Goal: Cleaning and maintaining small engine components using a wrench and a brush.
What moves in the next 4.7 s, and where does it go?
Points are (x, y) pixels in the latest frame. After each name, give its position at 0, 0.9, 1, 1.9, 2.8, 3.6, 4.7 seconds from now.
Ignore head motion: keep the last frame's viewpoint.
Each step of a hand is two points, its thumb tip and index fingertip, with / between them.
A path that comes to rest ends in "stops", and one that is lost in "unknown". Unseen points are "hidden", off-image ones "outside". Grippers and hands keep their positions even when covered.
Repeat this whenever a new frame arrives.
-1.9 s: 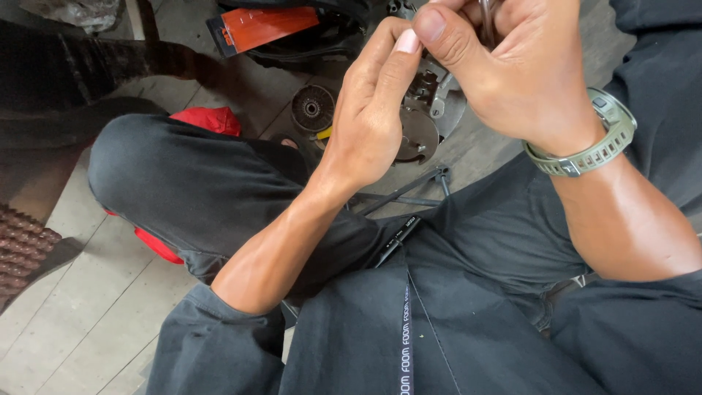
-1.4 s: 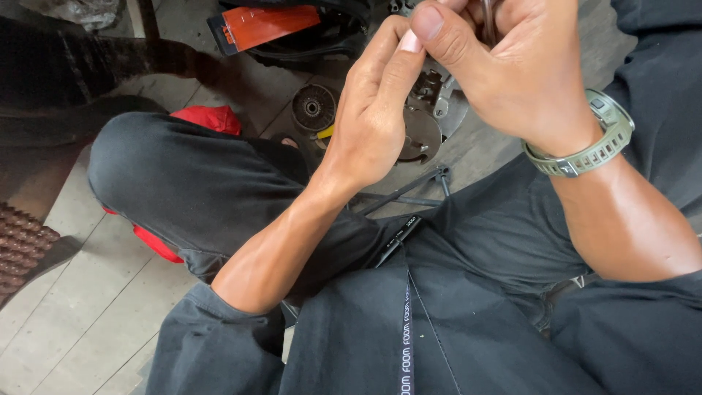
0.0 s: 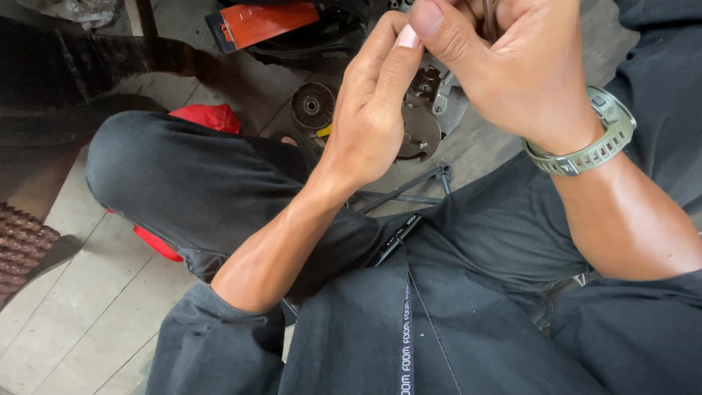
grey metal engine assembly with round plate: (427, 112) (427, 111) (426, 112) (426, 111) (429, 104) (430, 98) (426, 96)
small silver wrench: (489, 20) (491, 22) (489, 23) (488, 22) (498, 3) outside outside
left hand: (412, 40)/(437, 48) (412, 40)/(441, 42) (411, 40)/(441, 36) (408, 39)/(433, 47) (409, 33)/(431, 48) (407, 26)/(433, 47) (402, 29)/(434, 37)
right hand: (419, 16)/(442, 30) (422, 16)/(449, 41) (421, 16)/(446, 41) (419, 15)/(441, 40) (422, 17)/(430, 13) (431, 18)/outside (436, 11)/outside

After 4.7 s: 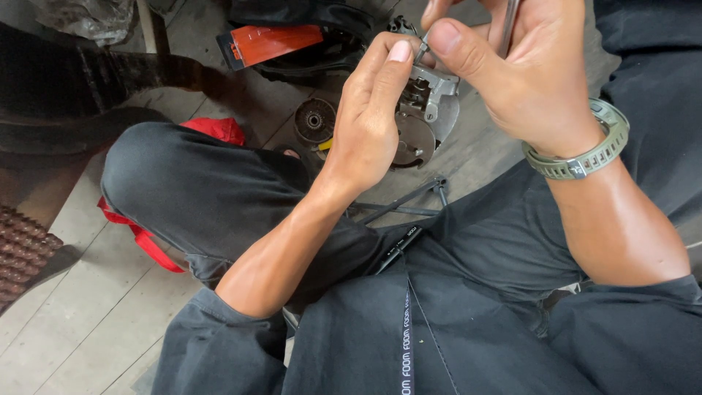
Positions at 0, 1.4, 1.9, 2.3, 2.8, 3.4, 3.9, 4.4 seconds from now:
right hand: (432, 40)/outside (419, 50)/outside (424, 45)/(438, 1) (428, 36)/outside (428, 33)/(439, 16) (426, 37)/(437, 9) (426, 32)/(439, 15) (432, 38)/(430, 24)

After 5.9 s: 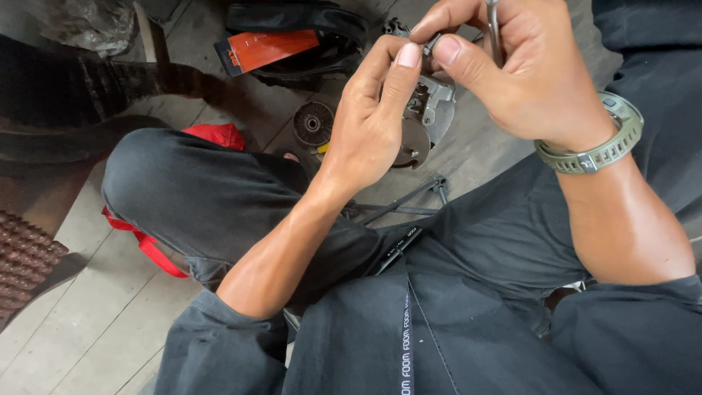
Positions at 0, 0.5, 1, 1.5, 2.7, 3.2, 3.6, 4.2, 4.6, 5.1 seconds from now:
grey metal engine assembly with round plate: (423, 117) (424, 119) (424, 119) (424, 119) (424, 119) (425, 120) (425, 119) (400, 93) (391, 78) (390, 73)
small silver wrench: (494, 29) (498, 27) (503, 29) (500, 28) (504, 33) (511, 29) (508, 29) (460, 43) (436, 64) (392, 95)
small metal bolt: (431, 46) (433, 46) (436, 45) hidden (434, 44) (434, 50) (429, 53) (372, 12) (350, 13) hidden
left hand: (413, 59)/(432, 67) (418, 63)/(438, 67) (416, 62)/(435, 70) (418, 63)/(434, 70) (418, 64)/(436, 66) (416, 61)/(440, 66) (415, 63)/(433, 59) (357, 40)/(375, 28) (339, 44)/(360, 37) (348, 35)/(366, 21)
right hand: (440, 48)/(427, 32) (441, 49)/(438, 21) (448, 57)/(443, 10) (438, 44)/(442, 26) (451, 50)/(445, 20) (446, 37)/(450, 3) (440, 44)/outside (398, 86)/(409, 38) (382, 96)/(388, 39) (386, 83)/(391, 41)

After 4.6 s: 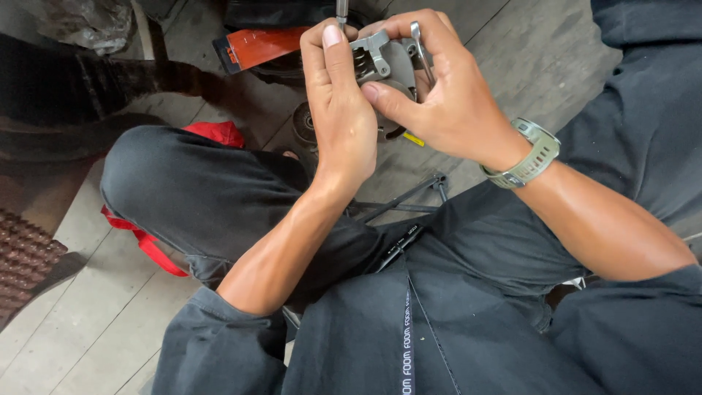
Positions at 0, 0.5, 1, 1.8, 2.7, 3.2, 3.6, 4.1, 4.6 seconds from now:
grey metal engine assembly with round plate: (384, 75) (376, 75) hidden hidden (379, 141) (380, 134) stops
small silver wrench: (423, 57) (387, 78) hidden hidden hidden (353, 98) (351, 111) stops
small metal bolt: (342, 11) hidden hidden hidden hidden hidden hidden hidden (385, 16)
yellow-handled brush: (411, 137) (411, 137) (411, 137) (411, 137) (411, 137) (411, 137) (411, 137) (392, 124) (400, 119)
left hand: (332, 42)/(353, 35) (341, 33)/(359, 20) (339, 29)/(347, 12) (352, 28)/(351, 18) (332, 26)/(330, 17) (306, 20)/(306, 21) (336, 31)/(330, 26) (365, 33)/(363, 16) (381, 36)/(378, 7)
right hand: (375, 93)/(381, 36) (381, 80)/(384, 39) (342, 115)/(331, 84) (346, 130)/(342, 107) (371, 108)/(379, 89) (402, 107)/(393, 92) (404, 111)/(404, 100) (413, 128)/(409, 117) (424, 127)/(427, 119)

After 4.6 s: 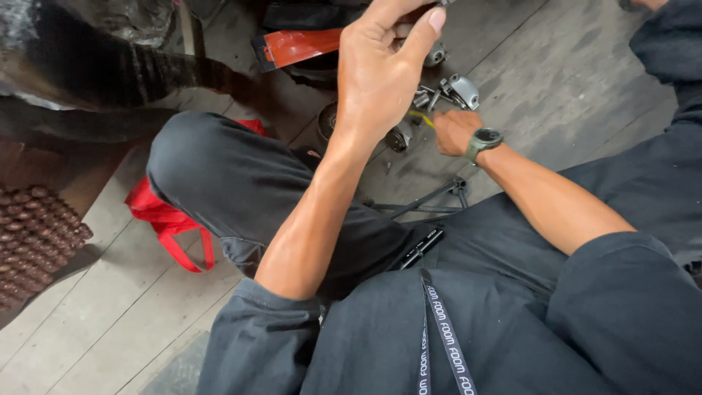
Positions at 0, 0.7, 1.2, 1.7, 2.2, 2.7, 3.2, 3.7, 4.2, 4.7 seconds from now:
small metal bolt: (443, 3) (454, 7) (469, 16) (483, 21) (480, 12) (462, 6) (455, 1) outside outside outside
yellow-handled brush: (426, 120) (510, 6) hidden hidden hidden hidden outside outside hidden hidden
left hand: (437, 23)/outside (439, 17)/outside (452, 21)/outside (480, 37)/(482, 10) (474, 38)/(470, 15) (458, 30)/(459, 9) (450, 21)/(455, 0) (447, 19)/outside (446, 14)/outside (448, 10)/outside
right hand: (443, 132)/(446, 125) (509, 29)/(511, 14) outside (499, 4)/outside (505, 12)/outside (504, 19)/outside (498, 22)/(503, 7) (496, 20)/(500, 8) (495, 26)/(503, 13) (500, 20)/(511, 9)

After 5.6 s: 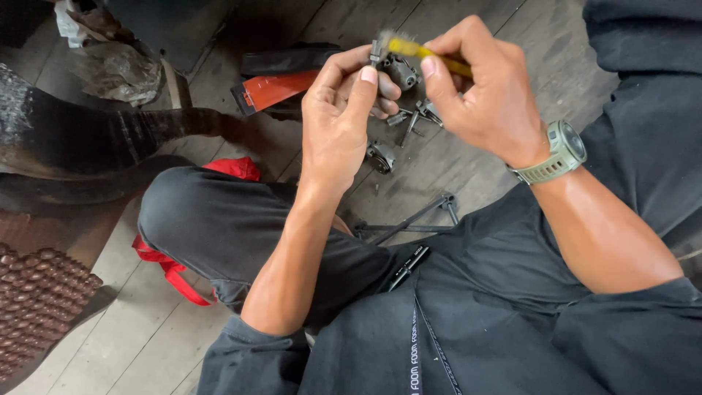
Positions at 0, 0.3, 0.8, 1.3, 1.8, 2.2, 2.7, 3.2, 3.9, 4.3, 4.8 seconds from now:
left hand: (370, 75)/(377, 53) (372, 78)/(379, 55) (373, 78)/(381, 50) (375, 83)/(376, 38) (375, 82)/(376, 36) (379, 82)/(380, 38) (380, 83)/(378, 41) (382, 84)/(381, 38) (384, 82)/(383, 39) stops

